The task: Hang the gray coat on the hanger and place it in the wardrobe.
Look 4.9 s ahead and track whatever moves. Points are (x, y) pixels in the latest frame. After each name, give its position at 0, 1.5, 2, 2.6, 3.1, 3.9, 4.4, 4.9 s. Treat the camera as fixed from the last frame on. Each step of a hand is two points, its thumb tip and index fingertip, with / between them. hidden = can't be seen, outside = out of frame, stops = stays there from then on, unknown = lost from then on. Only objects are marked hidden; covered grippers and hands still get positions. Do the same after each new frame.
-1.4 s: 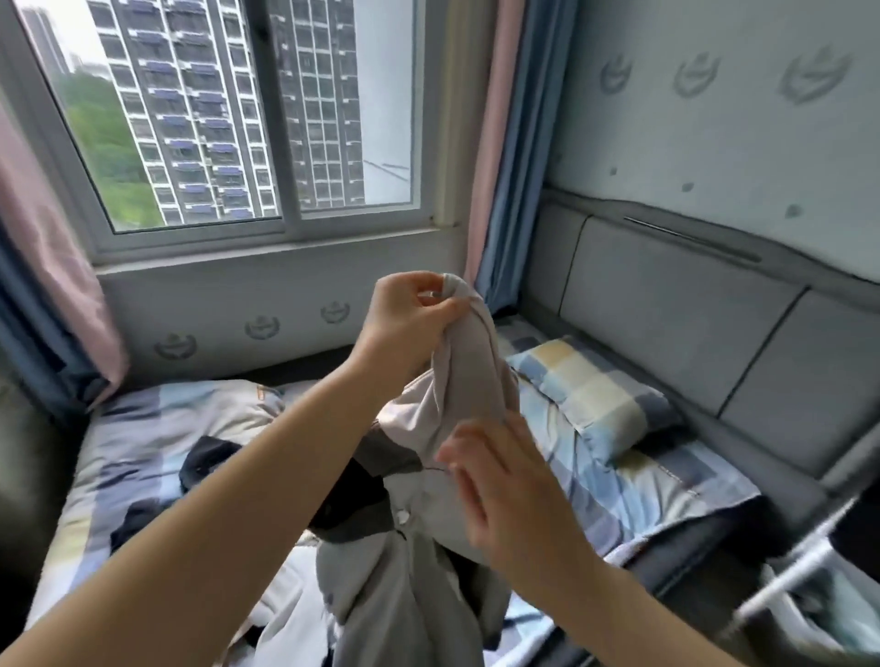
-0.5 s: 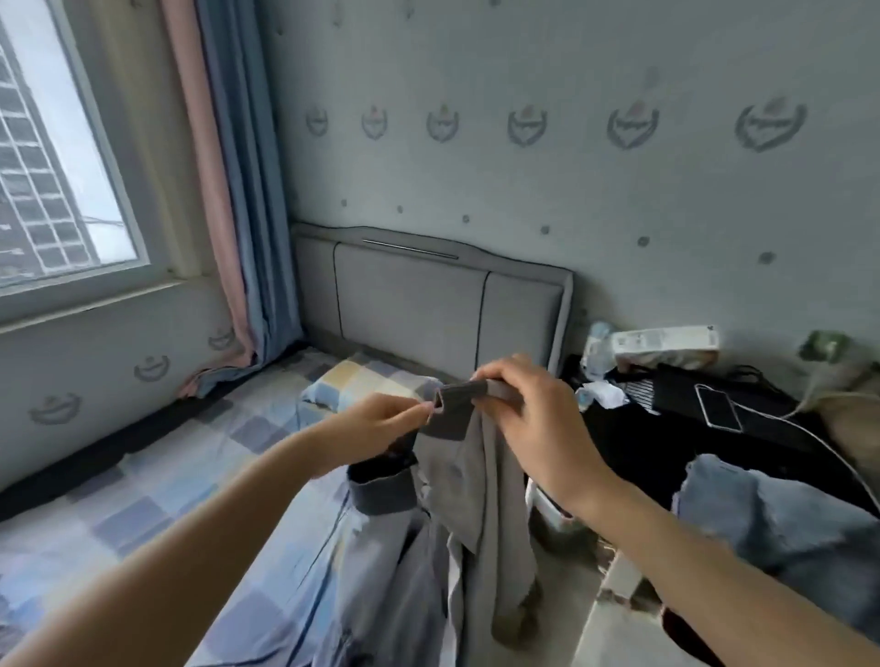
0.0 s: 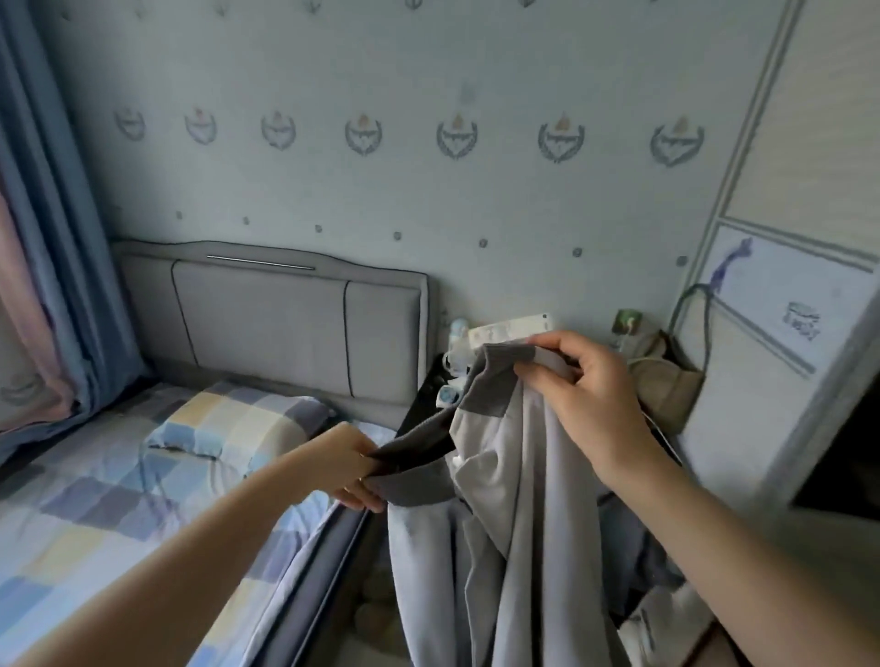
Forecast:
gray coat: (495, 516) outside outside outside outside outside outside outside
left hand: (366, 467)/(379, 483) outside outside outside outside outside outside outside
right hand: (516, 364)/(510, 345) outside outside outside outside unknown

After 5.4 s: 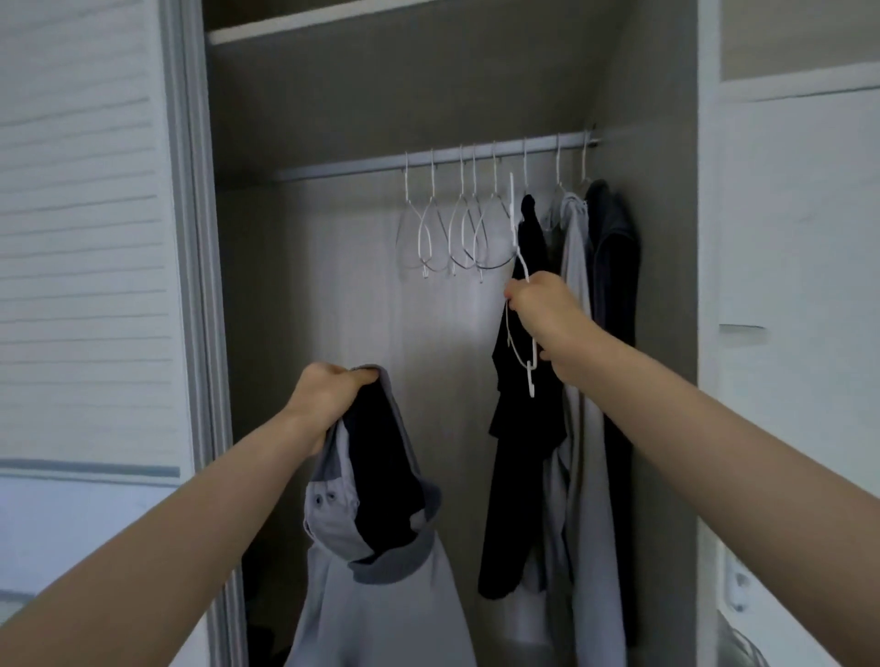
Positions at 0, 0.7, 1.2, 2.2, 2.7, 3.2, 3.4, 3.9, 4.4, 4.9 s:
gray coat: (378, 543) outside outside (402, 642) (439, 666) (476, 666) outside outside outside outside
white wire hanger: (523, 309) (533, 469) (502, 543) (453, 446) (416, 425) (428, 423) (422, 443) (377, 400) (329, 400) (377, 427)
left hand: (379, 370)/(370, 394) (336, 474)/(315, 479) (430, 423)/(436, 440) (402, 360)/(366, 405) (410, 399)/(366, 441) (380, 464)/(366, 453) (360, 480)/(327, 507) (307, 424)/(285, 459) (255, 422)/(236, 451) (307, 455)/(269, 497)
right hand: (509, 286)/(506, 300) (637, 441)/(606, 461) (555, 564)/(562, 594) (573, 659)/(577, 642) (579, 454)/(556, 447) (568, 415)/(547, 428) (571, 424)/(551, 439) (527, 460)/(550, 431) (548, 468)/(541, 483) (493, 492)/(491, 496)

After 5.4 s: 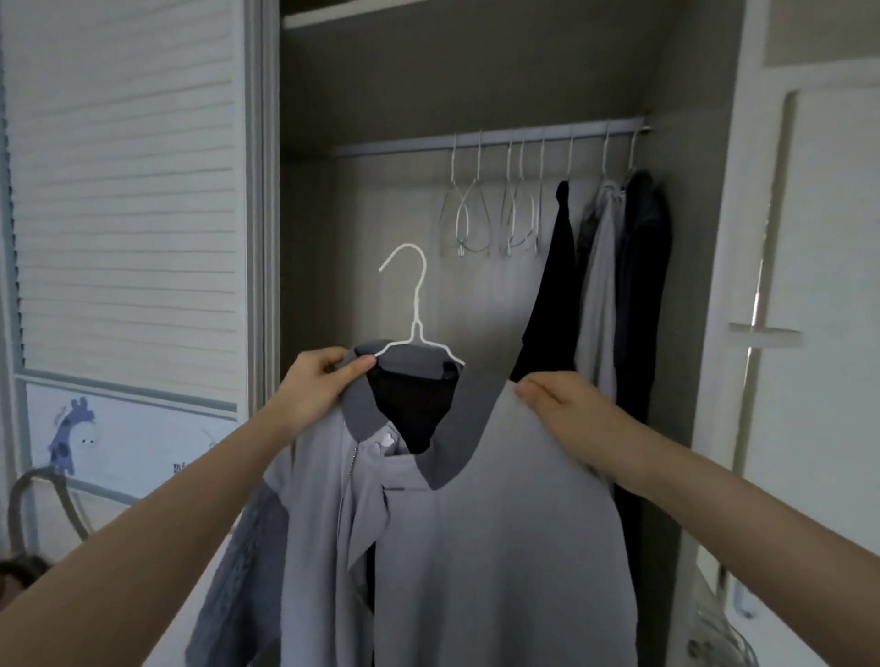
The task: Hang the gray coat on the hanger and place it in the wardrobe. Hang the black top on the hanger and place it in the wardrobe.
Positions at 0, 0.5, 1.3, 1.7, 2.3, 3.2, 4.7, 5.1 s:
gray coat: (440, 523) (516, 433) (583, 358) (546, 328) (511, 315) (487, 371) hidden hidden
white wire hanger: (417, 337) (502, 219) (557, 178) (551, 151) (542, 164) (522, 178) hidden hidden
left hand: (374, 358)/(357, 387) (487, 278)/(494, 278) (564, 232)/(552, 226) (546, 219)/(551, 222) (497, 296)/(491, 288) (456, 379)/(452, 335) unknown
right hand: (514, 379)/(518, 418) (544, 238)/(541, 260) (594, 200)/(577, 229) (569, 159)/(578, 166) (553, 179)/(554, 184) (467, 307)/(476, 281) unknown

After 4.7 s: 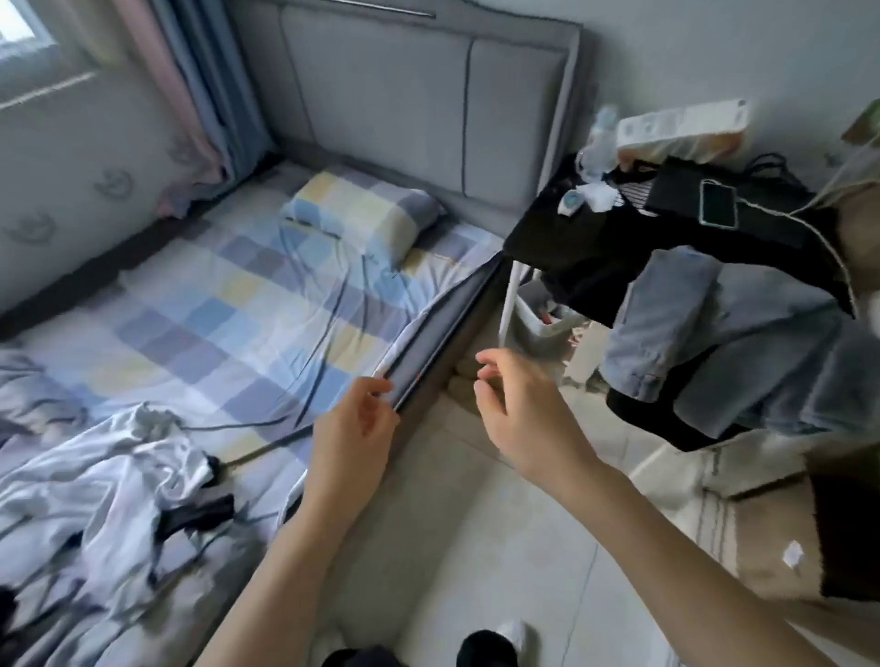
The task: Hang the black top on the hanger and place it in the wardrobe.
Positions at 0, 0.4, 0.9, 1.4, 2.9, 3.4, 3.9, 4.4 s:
black top: hidden outside outside outside outside (168, 439) (375, 413) (545, 435)
left hand: (387, 409)/(395, 396) (56, 609)/(64, 595) outside outside outside (135, 428)/(120, 433) (308, 341)/(312, 324) (584, 320)/(611, 321)
right hand: (480, 379)/(478, 352) (153, 511)/(160, 495) (69, 532)/(86, 533) (32, 568)/(47, 568) outside (156, 313)/(113, 298) (541, 363)/(534, 351) (576, 421)/(583, 422)

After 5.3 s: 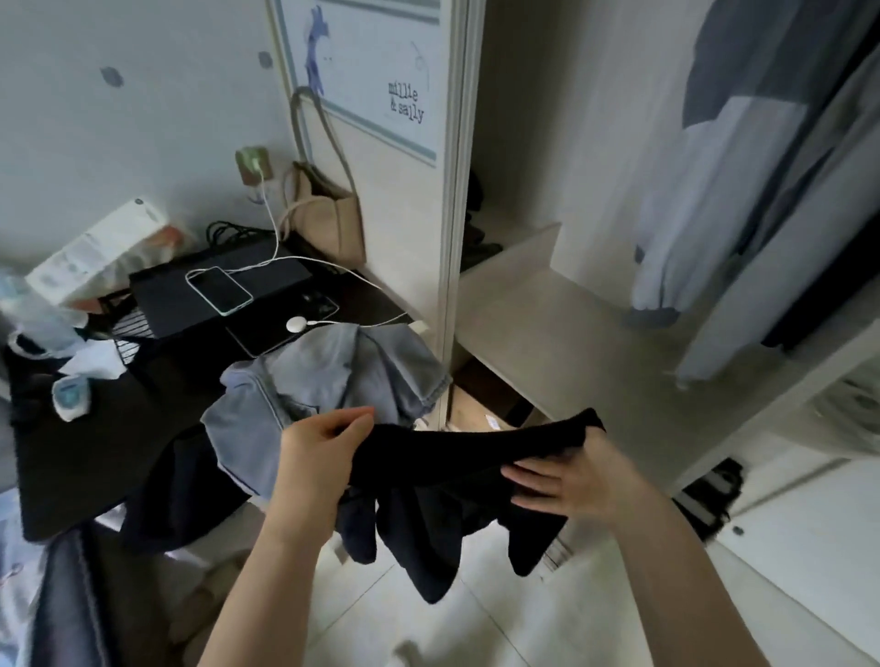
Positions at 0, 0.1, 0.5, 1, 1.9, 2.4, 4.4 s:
black top: (454, 488) (457, 472) (509, 407) (546, 357) (571, 232) (580, 137) outside
left hand: (368, 415)/(378, 412) (391, 409)/(396, 420) (476, 427)/(463, 412) (553, 219)/(561, 224) (503, 121)/(507, 146) (529, 25)/(538, 33) outside
right hand: (558, 426)/(522, 445) (578, 404)/(539, 411) (556, 329)/(539, 314) (606, 285)/(595, 257) (627, 123)/(635, 122) (691, 55)/(713, 88) outside

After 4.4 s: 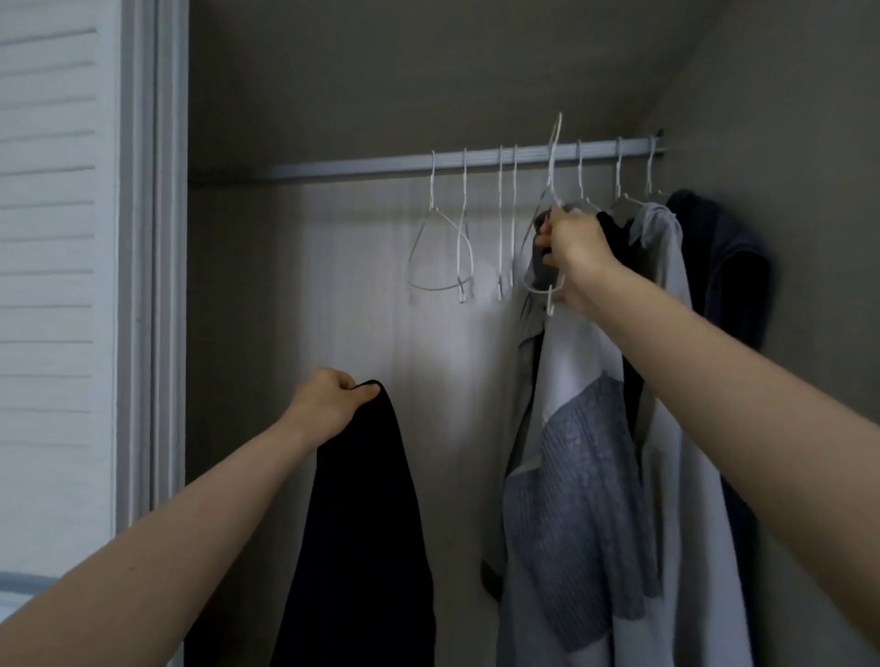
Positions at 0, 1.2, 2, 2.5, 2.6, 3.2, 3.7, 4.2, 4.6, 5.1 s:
black top: (360, 543) outside outside outside outside outside outside (513, 610) (535, 520) (744, 504)
white wire hanger: (546, 241) (527, 557) (516, 512) (525, 535) (512, 524) (456, 473) (486, 408) (501, 364) (509, 279) (623, 235)
left hand: (375, 384)/(359, 409) (380, 470)/(365, 493) (449, 384)/(414, 422) (464, 409)/(414, 447) (453, 404)/(399, 443) (432, 443)/(390, 472) (391, 438)/(366, 471) (355, 389)/(337, 422) (399, 335)/(394, 362) (563, 309)/(563, 295)
right hand: (553, 213)/(545, 221) (619, 547)/(615, 600) (517, 561)/(443, 569) outside outside (572, 566)/(598, 610) (635, 478)/(655, 486) (617, 435)/(599, 455) (680, 339)/(629, 364) (802, 244)/(783, 303)

